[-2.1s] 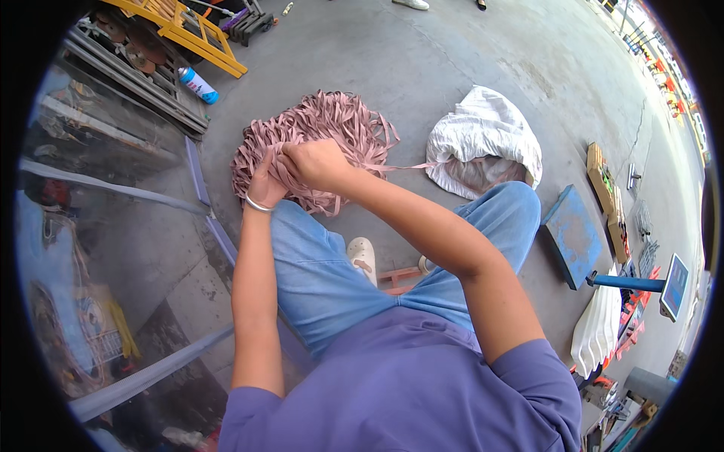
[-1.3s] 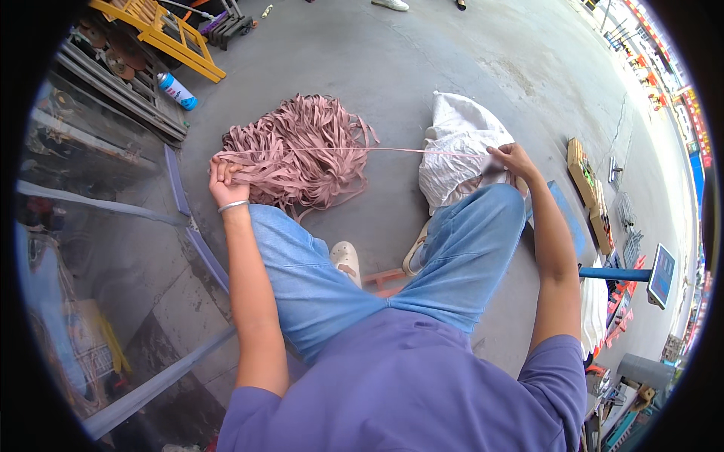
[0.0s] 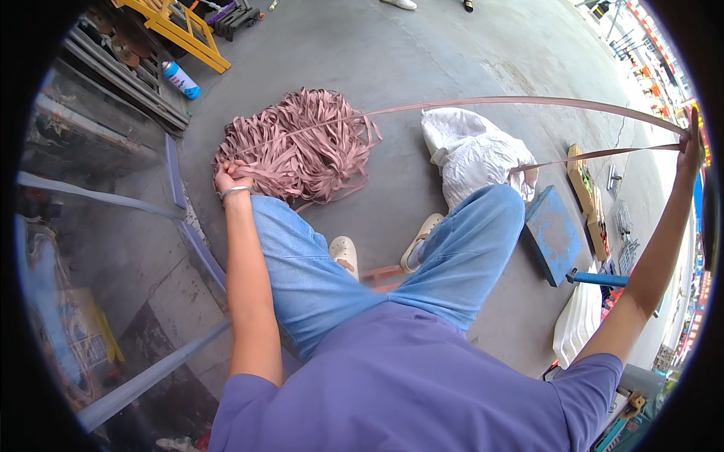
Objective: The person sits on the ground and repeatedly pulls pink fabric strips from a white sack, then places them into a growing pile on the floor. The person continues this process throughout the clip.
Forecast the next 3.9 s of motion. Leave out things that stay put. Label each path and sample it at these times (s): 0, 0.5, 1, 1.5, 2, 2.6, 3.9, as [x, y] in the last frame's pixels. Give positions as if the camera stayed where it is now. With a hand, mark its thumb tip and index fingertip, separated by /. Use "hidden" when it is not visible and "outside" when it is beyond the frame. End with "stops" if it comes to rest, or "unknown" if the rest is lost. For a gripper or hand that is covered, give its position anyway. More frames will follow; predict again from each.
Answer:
looped bundle of pink fabric strips: [267, 179] [274, 175] [343, 200] [295, 181] [320, 187] [284, 176] [290, 185]
long pink fabric strip: [464, 101] [391, 174] [355, 154] [420, 147] [511, 114] [390, 173] [516, 83]
left hand: [218, 160]/[221, 158] [227, 143]/[241, 126] [306, 163]/[318, 182] [252, 145]/[259, 157] [247, 147]/[248, 154] [249, 134]/[263, 117] [226, 160]/[226, 165]

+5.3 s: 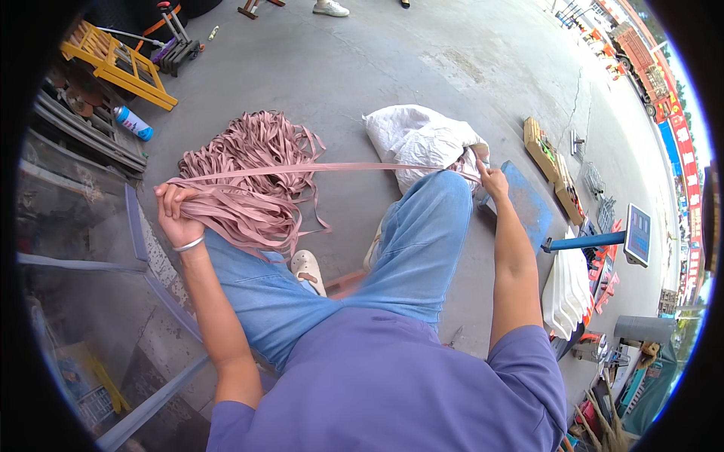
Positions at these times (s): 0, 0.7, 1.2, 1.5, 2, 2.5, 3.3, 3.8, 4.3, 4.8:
looped bundle of pink fabric strips: [235, 215] [246, 212] [224, 203] [229, 203] [278, 227] [218, 203] [277, 224] [213, 211] [253, 206] [250, 218]
long pink fabric strip: [339, 166] [418, 64] [369, 146] [334, 173] [294, 177] [347, 191] [269, 183] [344, 187] [291, 182] [317, 151]
left hand: [158, 184]/[158, 197] [184, 184]/[185, 185] [169, 183]/[175, 169] [181, 170]/[193, 152] [232, 197]/[245, 209] [167, 188]/[173, 170] [253, 188]/[273, 197] [147, 204]/[149, 199] [203, 177]/[213, 175] [184, 190]/[188, 197]
right hand: [477, 160]/[483, 177] [588, 36]/[578, 49] [569, 84]/[572, 104] [389, 175]/[384, 169] [333, 148]/[339, 139] [523, 143]/[525, 161] [274, 184]/[277, 174] [529, 165]/[537, 171] [311, 251]/[310, 249] [410, 141]/[416, 136]

